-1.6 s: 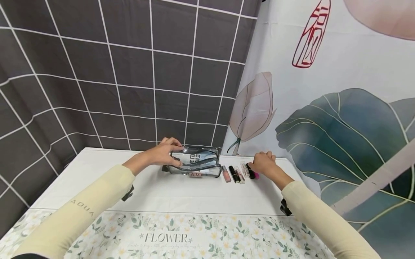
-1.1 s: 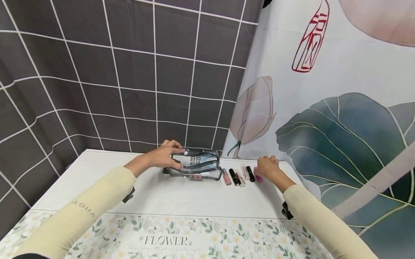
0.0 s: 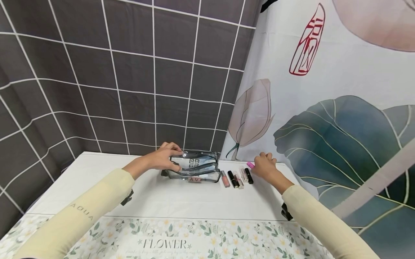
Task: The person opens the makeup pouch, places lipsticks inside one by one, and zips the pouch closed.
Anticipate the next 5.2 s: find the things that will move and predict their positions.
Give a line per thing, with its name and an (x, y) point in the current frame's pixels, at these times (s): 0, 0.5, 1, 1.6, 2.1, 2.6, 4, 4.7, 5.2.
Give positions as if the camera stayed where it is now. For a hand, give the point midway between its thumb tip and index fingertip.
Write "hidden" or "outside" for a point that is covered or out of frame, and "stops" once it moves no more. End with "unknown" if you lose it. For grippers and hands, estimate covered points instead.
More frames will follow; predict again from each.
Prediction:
bright pink lipstick: (252, 165) (241, 160) (229, 154) (215, 152) (204, 155) (198, 159) (200, 178) stops
right hand: (257, 168) (248, 166) (236, 158) (220, 155) (208, 158) (204, 161) (219, 156) (236, 158) (245, 167)

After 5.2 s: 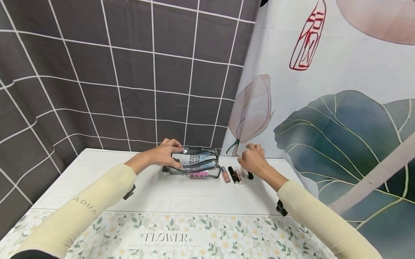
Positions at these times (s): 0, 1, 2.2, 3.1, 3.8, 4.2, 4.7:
black lipstick with gold band: (250, 175) (250, 171) (251, 159) (208, 150) (182, 158) hidden hidden
right hand: (245, 163) (255, 173) (259, 167) (214, 154) (193, 161) (189, 159) (212, 149)

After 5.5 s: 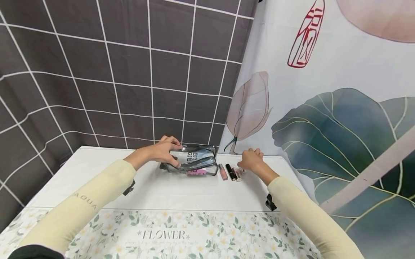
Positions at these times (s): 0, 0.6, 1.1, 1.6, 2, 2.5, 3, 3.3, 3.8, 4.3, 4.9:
pale lip gloss with silver cap: (242, 170) (241, 168) (234, 150) (218, 138) (202, 144) (198, 153) hidden hidden hidden hidden hidden
right hand: (245, 166) (247, 170) (243, 156) (224, 144) (209, 149) (205, 153) (215, 150) (226, 151) (237, 166) (243, 174) (241, 174)

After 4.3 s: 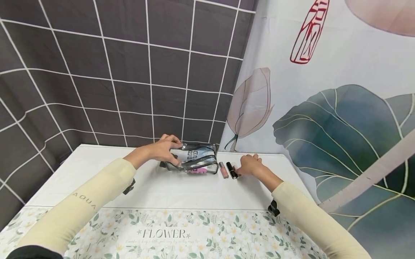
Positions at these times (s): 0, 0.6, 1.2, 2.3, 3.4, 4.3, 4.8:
pale pink and silver lipstick: (238, 171) (238, 170) (241, 158) (211, 138) (190, 155) hidden hidden
right hand: (244, 173) (242, 173) (246, 162) (217, 145) (196, 151) (230, 152) (238, 172)

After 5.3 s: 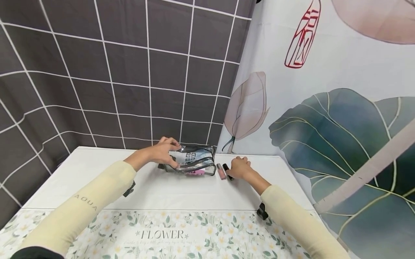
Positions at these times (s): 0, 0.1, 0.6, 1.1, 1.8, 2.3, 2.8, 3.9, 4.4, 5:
black lipstick with gold band: (228, 170) (228, 170) (219, 148) (197, 149) hidden hidden hidden hidden hidden hidden
coral lip gloss with silver cap: (220, 171) (220, 171) (220, 171) (220, 171) (220, 171) (221, 170) (221, 160) (203, 143) (193, 155) hidden
right hand: (234, 173) (234, 173) (227, 154) (204, 152) (226, 162) (224, 176) (228, 167) (209, 147) (202, 150) (216, 145)

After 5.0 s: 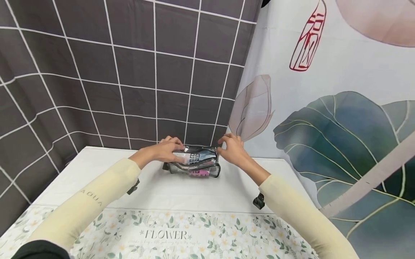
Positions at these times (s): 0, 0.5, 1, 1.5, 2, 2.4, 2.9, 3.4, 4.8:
left hand: (188, 154) (197, 159) (201, 159) (204, 158) (205, 158) (203, 157) (202, 159) (199, 157) (174, 152)
right hand: (220, 147) (223, 166) (223, 168) (227, 166) (230, 153) (216, 150) (204, 157) (212, 153) (211, 155)

